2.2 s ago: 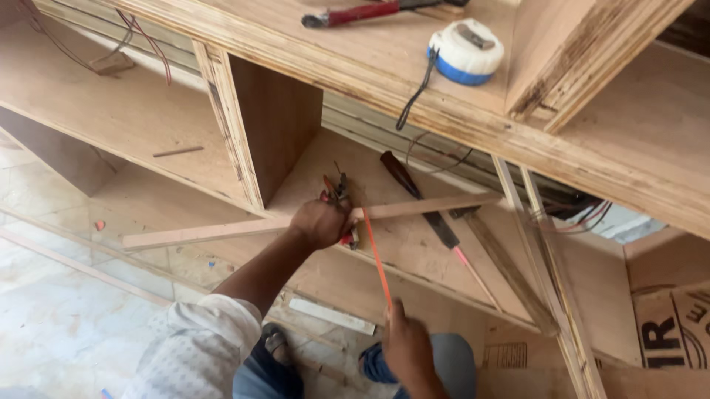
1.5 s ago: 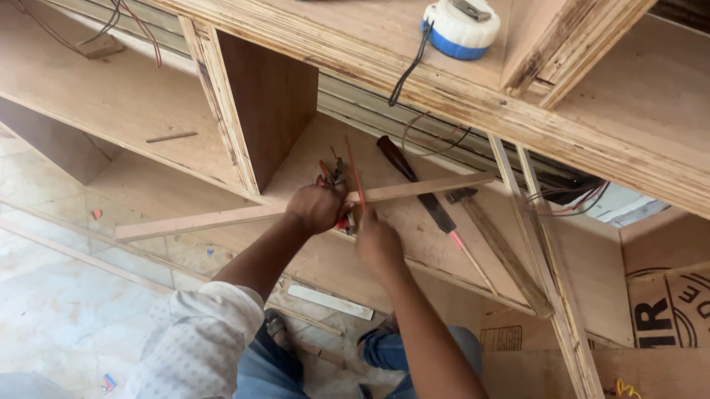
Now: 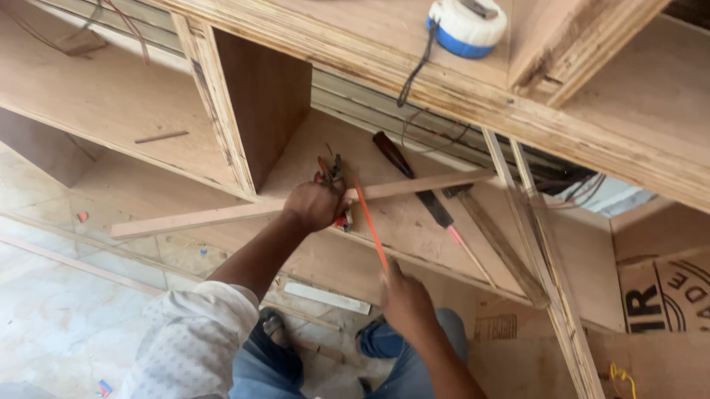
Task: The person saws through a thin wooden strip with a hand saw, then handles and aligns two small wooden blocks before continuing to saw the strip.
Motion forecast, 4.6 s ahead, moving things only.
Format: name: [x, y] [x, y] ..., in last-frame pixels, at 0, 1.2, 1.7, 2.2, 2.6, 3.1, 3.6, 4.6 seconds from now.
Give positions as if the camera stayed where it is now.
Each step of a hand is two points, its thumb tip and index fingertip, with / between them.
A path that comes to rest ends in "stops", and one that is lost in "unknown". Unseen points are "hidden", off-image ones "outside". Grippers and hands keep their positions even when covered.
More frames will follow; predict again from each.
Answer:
orange hacksaw blade: [371, 225] [363, 213] [369, 228] [370, 245] [359, 207] [350, 168] [349, 167] [375, 249]
right hand: [383, 281]/[388, 265] [374, 263]/[381, 249] [377, 287]/[385, 265] [379, 299]/[385, 281] [366, 260]/[370, 238] [363, 242]/[367, 223] [361, 228]/[364, 212] [387, 304]/[390, 286]

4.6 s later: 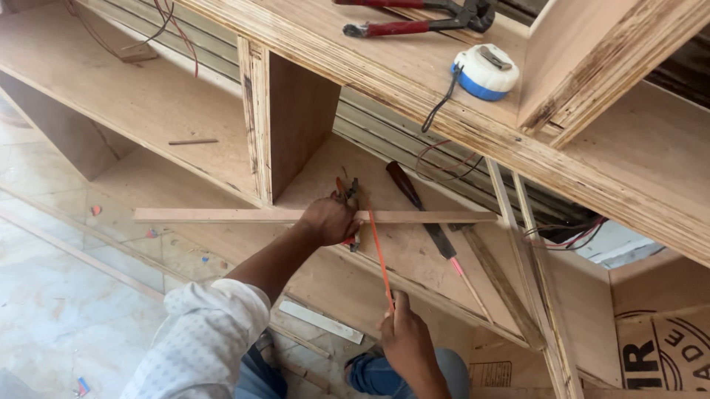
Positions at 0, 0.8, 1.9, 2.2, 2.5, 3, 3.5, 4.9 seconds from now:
orange hacksaw blade: [380, 260] [376, 211] [383, 237] [375, 189] [380, 230] [383, 246] [385, 260] [369, 183]
left hand: [358, 221]/[348, 204] [362, 217]/[351, 207] [362, 217]/[350, 208] [361, 215]/[349, 203] [360, 217]/[347, 206] [361, 221]/[351, 201] [362, 214]/[351, 196] [362, 214]/[351, 185]
right hand: [388, 314]/[392, 297] [385, 271]/[390, 262] [389, 296]/[396, 285] [379, 251]/[387, 235] [386, 288]/[393, 272] [391, 307]/[395, 296] [391, 319]/[396, 301] [379, 240]/[384, 228]

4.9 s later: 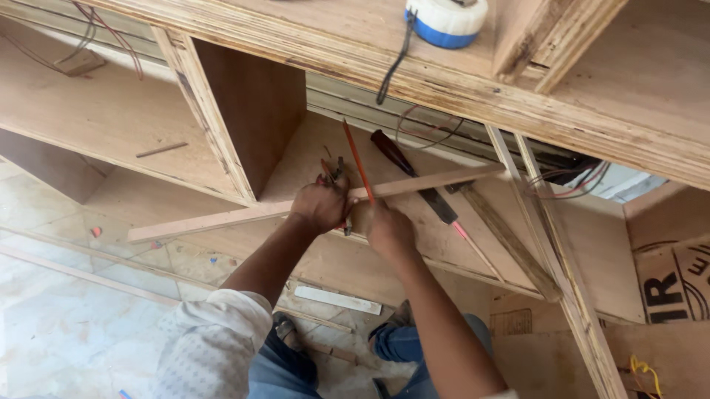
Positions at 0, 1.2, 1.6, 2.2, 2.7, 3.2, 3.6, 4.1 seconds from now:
orange hacksaw blade: [358, 163] [377, 149] [377, 204] [360, 191] [378, 227] [383, 240] [366, 187] [356, 160]
long thin wooden strip: [317, 203] [341, 188] [328, 197] [311, 201] stops
left hand: [355, 200]/[339, 169] [369, 190]/[361, 176] [361, 193]/[353, 170] [344, 200]/[332, 171] [349, 201]/[337, 175] [351, 204]/[339, 182] [352, 201]/[338, 175] [351, 200]/[339, 172]
right hand: [378, 223]/[381, 210] [392, 209]/[401, 208] [372, 215]/[378, 206] [380, 259]/[384, 238] [395, 290]/[401, 270] [397, 298]/[402, 282] [380, 257]/[386, 230] [375, 231]/[377, 211]

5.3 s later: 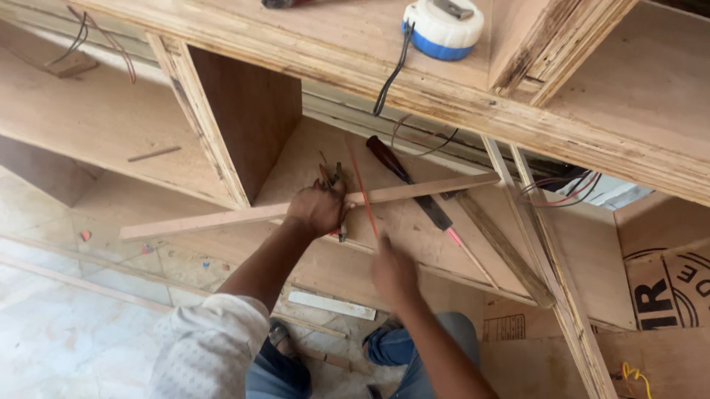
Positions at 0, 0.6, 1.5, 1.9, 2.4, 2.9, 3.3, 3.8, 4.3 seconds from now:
orange hacksaw blade: [363, 188] [364, 193] [363, 191] [378, 245] [370, 231] [367, 226] [369, 231] [360, 201] [356, 192]
left hand: [350, 203]/[336, 183] [350, 203]/[336, 183] [350, 203]/[336, 181] [348, 204]/[337, 182] [342, 203]/[326, 177] [335, 180]/[326, 190] [336, 178]/[331, 190] [339, 173]/[330, 186] [340, 173]/[330, 188]
right hand: [379, 254]/[383, 232] [379, 253]/[382, 229] [382, 256]/[387, 239] [390, 308]/[395, 297] [385, 294]/[388, 274] [386, 297]/[390, 280] [379, 296]/[383, 282] [371, 263]/[378, 238] [369, 255]/[375, 230]

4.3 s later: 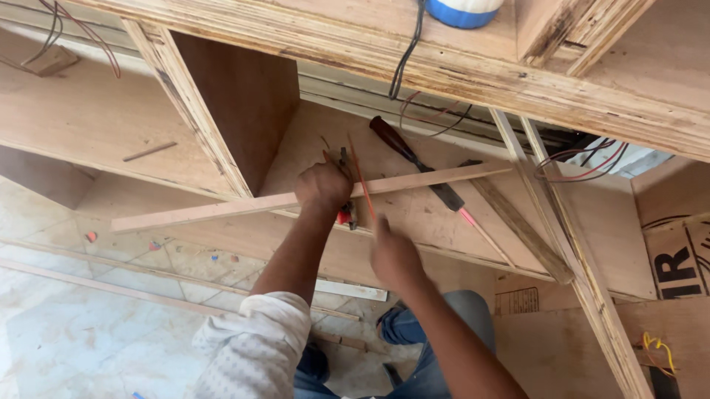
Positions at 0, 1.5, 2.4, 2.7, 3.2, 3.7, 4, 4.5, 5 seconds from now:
orange hacksaw blade: [362, 181] [355, 152] [366, 190] [375, 218] [369, 197] [365, 182] [364, 181] [371, 202] [373, 212]
right hand: [380, 246]/[385, 219] [374, 227]/[379, 202] [384, 257]/[387, 232] [390, 280]/[396, 252] [385, 266]/[390, 234] [380, 252]/[386, 222] [380, 247]/[385, 220] [383, 264]/[387, 242] [387, 277]/[392, 252]

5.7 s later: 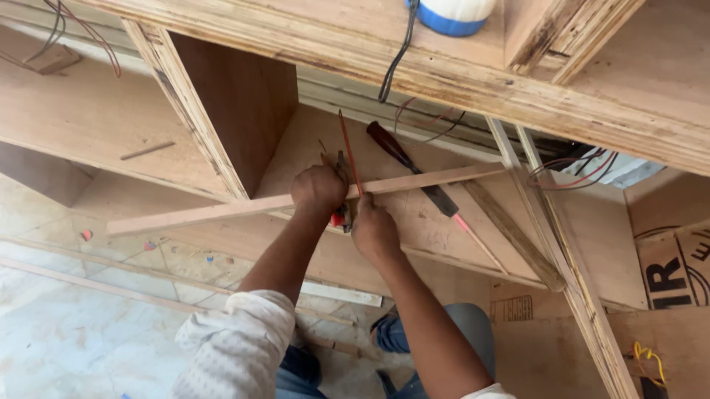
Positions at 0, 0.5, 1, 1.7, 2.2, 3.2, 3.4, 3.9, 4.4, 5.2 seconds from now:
orange hacksaw blade: [351, 155] [352, 161] [358, 175] [359, 165] [355, 157] [353, 155] [368, 213] [364, 187] [360, 174] [368, 210]
right hand: [366, 225]/[371, 199] [369, 234]/[374, 207] [372, 248]/[381, 221] [371, 240]/[378, 214] [370, 232]/[376, 205] [370, 225]/[374, 200] [379, 275]/[384, 250] [376, 257]/[383, 229] [373, 248]/[380, 221] [381, 275]/[386, 249]

